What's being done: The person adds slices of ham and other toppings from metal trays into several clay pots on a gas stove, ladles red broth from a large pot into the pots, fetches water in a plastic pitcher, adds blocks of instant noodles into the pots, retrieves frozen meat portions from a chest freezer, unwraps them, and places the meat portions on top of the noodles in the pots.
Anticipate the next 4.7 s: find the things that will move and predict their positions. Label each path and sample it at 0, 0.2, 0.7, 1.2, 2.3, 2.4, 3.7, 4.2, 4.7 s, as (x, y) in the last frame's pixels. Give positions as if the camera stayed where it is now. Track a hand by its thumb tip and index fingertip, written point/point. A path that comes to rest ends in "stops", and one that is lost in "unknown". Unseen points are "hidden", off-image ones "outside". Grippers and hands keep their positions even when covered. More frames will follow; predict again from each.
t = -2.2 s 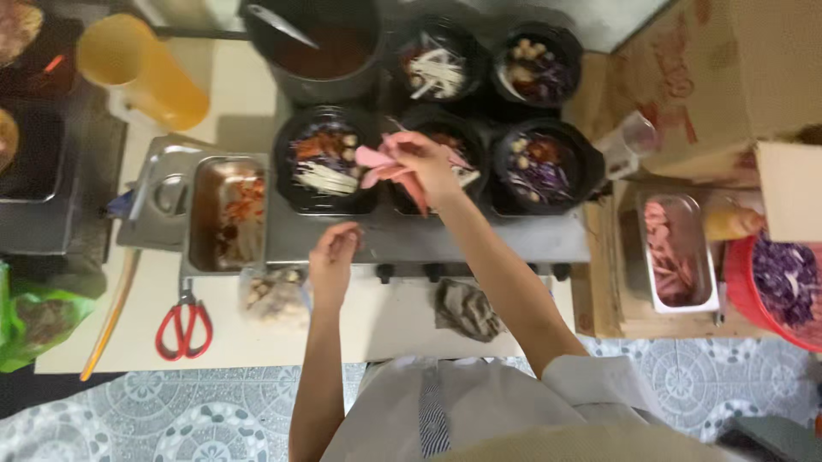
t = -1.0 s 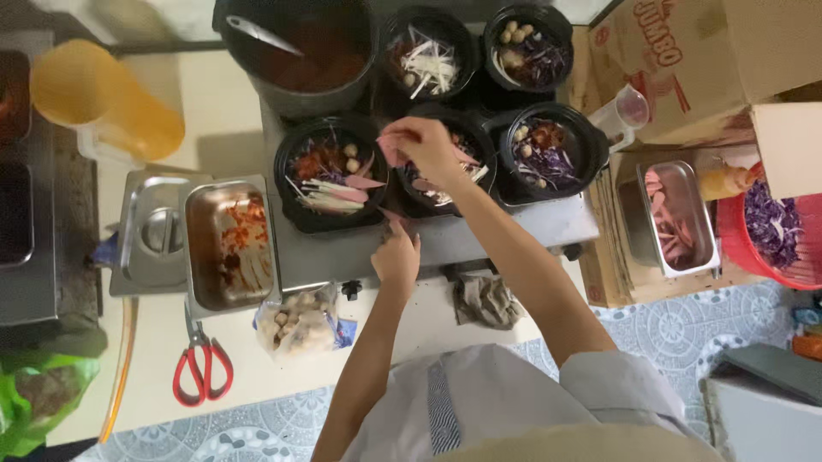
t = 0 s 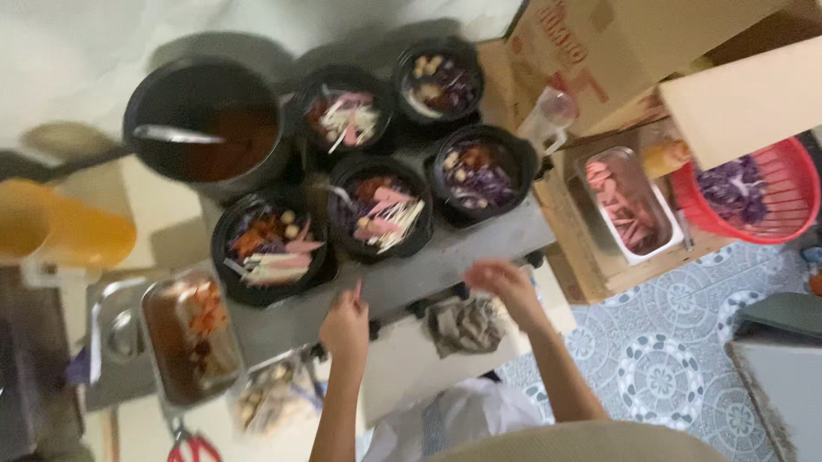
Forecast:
single pink ham slice: (358, 289) (356, 221) hidden hidden hidden hidden hidden hidden hidden
metal ladle: (180, 135) (180, 135) hidden hidden hidden hidden (198, 130) (237, 107) (253, 119)
left hand: (361, 298)/(354, 302) (355, 244)/(348, 243) (473, 233)/(469, 224) (486, 237)/(480, 226) (407, 303)/(408, 286) (400, 310)/(395, 291) (205, 269)/(204, 257) (180, 173)/(182, 185) (172, 250)/(182, 253)
right hand: (486, 272)/(473, 268) (514, 291)/(501, 283) (586, 241)/(585, 235) (568, 212)/(573, 210) (516, 278)/(508, 274) (501, 281)/(493, 270) (221, 137)/(200, 125) (254, 116)/(256, 112) (261, 109)/(270, 118)

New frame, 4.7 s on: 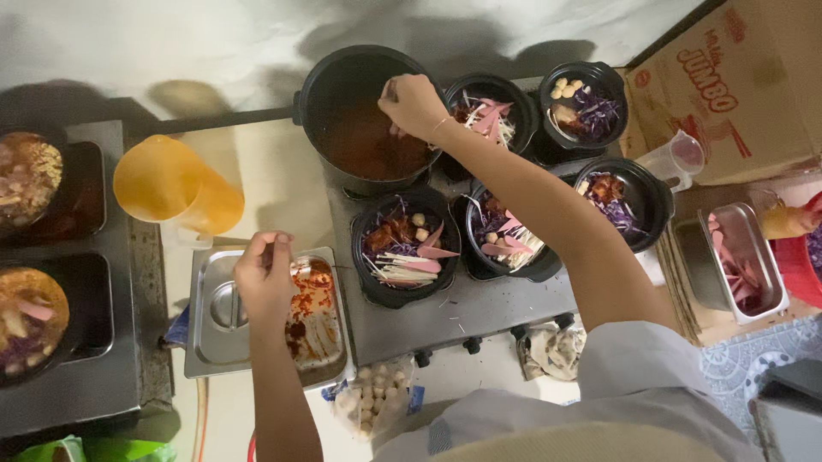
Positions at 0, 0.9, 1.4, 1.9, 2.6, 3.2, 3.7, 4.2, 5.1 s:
metal ladle: (393, 115) (399, 129) (408, 122) (451, 175) (438, 143) (419, 135) (412, 129) (451, 221) (416, 131)
left hand: (283, 237)/(290, 240) (297, 261)/(304, 260) (298, 290)/(306, 291) (312, 312)/(318, 310) (320, 301)/(327, 299) (320, 303)/(326, 299) (316, 309)/(325, 309) (334, 314)/(341, 313) (325, 308)/(333, 308)
right hand: (381, 99)/(385, 109) (388, 112)/(391, 121) (436, 84)/(428, 92) (497, 140)/(485, 144) (471, 157)/(470, 154) (416, 116)/(416, 125) (456, 86)/(445, 96) (488, 214)/(481, 209) (412, 123)/(413, 122)

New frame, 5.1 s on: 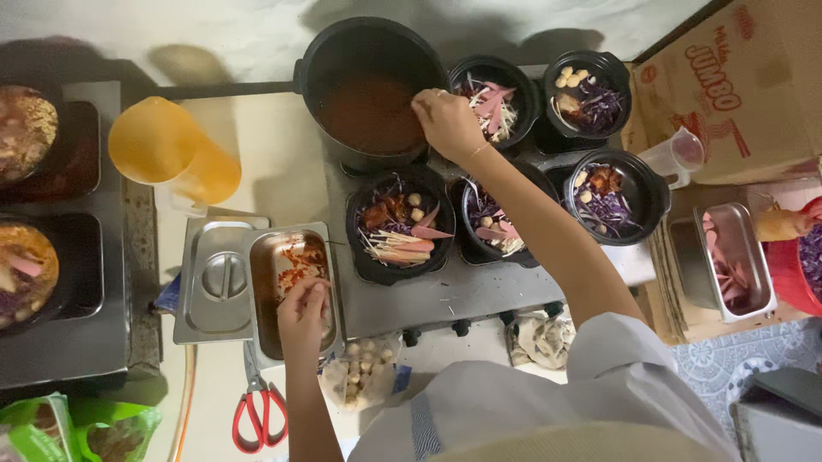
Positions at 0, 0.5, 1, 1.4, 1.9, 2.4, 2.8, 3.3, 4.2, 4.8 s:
metal ladle: (421, 113) (416, 116) (449, 188) (440, 184) (414, 96) (424, 116) (453, 110) (550, 203) (430, 114) (446, 113)
left hand: (319, 285)/(328, 286) (319, 290)/(327, 290) (330, 296)/(339, 297) (333, 291)/(341, 290) (328, 286)/(336, 286) (331, 290)/(339, 290) (332, 295)/(340, 294) (351, 298)/(359, 301) (351, 285)/(359, 288) (351, 286)/(360, 288)
right hand: (418, 105)/(418, 103) (461, 78)/(450, 87) (497, 161)/(485, 166) (478, 221)/(473, 217) (413, 98)/(409, 92) (435, 90)/(427, 97) (509, 69)/(496, 77) (586, 201)/(578, 201) (423, 103)/(425, 98) (498, 76)/(483, 88)

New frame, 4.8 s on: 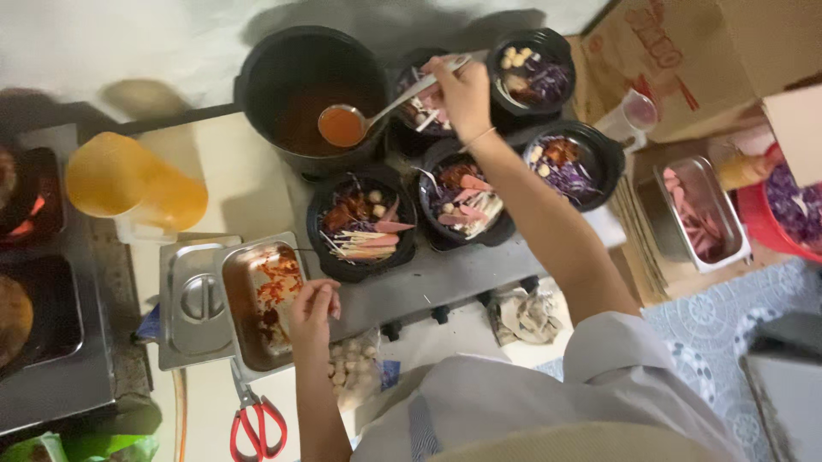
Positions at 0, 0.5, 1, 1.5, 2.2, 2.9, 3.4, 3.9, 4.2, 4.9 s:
metal ladle: (393, 105) (502, 183) (412, 109) (383, 97) (437, 107) (503, 204) (562, 200) (539, 179) (503, 119) (382, 66)
crumpled grey cloth: (527, 316) (527, 316) (527, 316) (527, 316) (527, 316) (527, 316) (509, 316) (436, 342) (183, 129) (226, 105)
left hand: (326, 287)/(336, 288) (351, 280)/(360, 282) (340, 247)/(344, 241) (317, 262)/(322, 255) (321, 274)/(325, 266) (434, 308)/(435, 301) (520, 336)/(521, 324) (427, 349)/(419, 343) (203, 175)/(187, 158) (236, 113)/(227, 113)
right hand: (436, 62)/(425, 75) (538, 175)/(526, 183) (448, 134)/(448, 122) (373, 95)/(378, 94) (485, 65)/(473, 73) (527, 245)/(518, 237) (606, 211)/(597, 201) (587, 169)/(575, 167) (561, 98)/(546, 100) (399, 51)/(392, 43)

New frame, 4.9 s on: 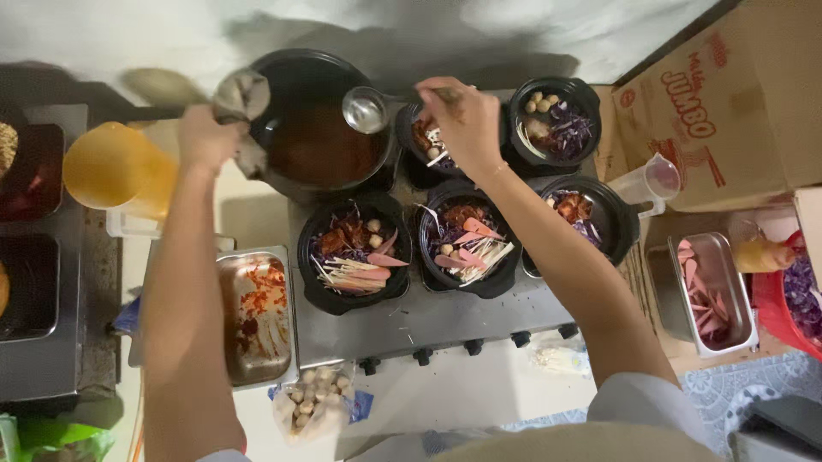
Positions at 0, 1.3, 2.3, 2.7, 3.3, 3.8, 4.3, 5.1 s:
metal ladle: (405, 103) (410, 119) (468, 116) (379, 135) (423, 132) (495, 126) (406, 120) (421, 136)
crumpled grey cloth: (243, 113) (269, 100) (265, 99) (268, 98) (268, 101) (264, 101) (263, 104) (271, 101)
left hand: (252, 122)/(244, 120) (274, 108)/(255, 94) (270, 109)/(253, 97) (273, 108)/(257, 97) (274, 109)/(257, 98) (268, 115)/(255, 110) (266, 117)/(251, 108) (277, 110)/(258, 102)
right hand: (425, 90)/(419, 81) (439, 84)/(434, 97) (481, 151)/(477, 142) (386, 141)/(384, 131) (457, 102)/(453, 110) (527, 113)/(521, 115) (434, 153)/(429, 142) (459, 110)/(452, 120)

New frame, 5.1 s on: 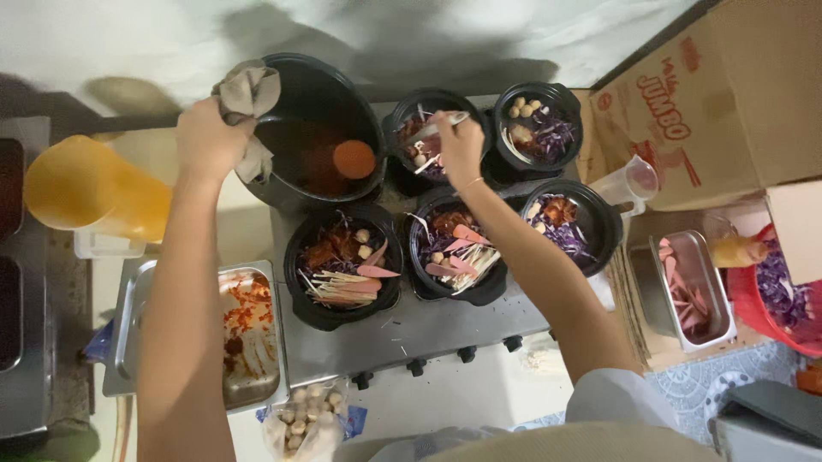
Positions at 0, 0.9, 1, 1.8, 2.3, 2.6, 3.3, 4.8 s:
metal ladle: (403, 141) (381, 137) (360, 140) (433, 134) (465, 126) (363, 139) (398, 143) (373, 160)
right hand: (441, 115)/(433, 125) (406, 161)/(402, 149) (379, 159)/(376, 147) (472, 109)/(464, 115) (474, 165)/(472, 157) (390, 166)/(382, 152) (426, 113)/(425, 121) (394, 131)/(392, 137)

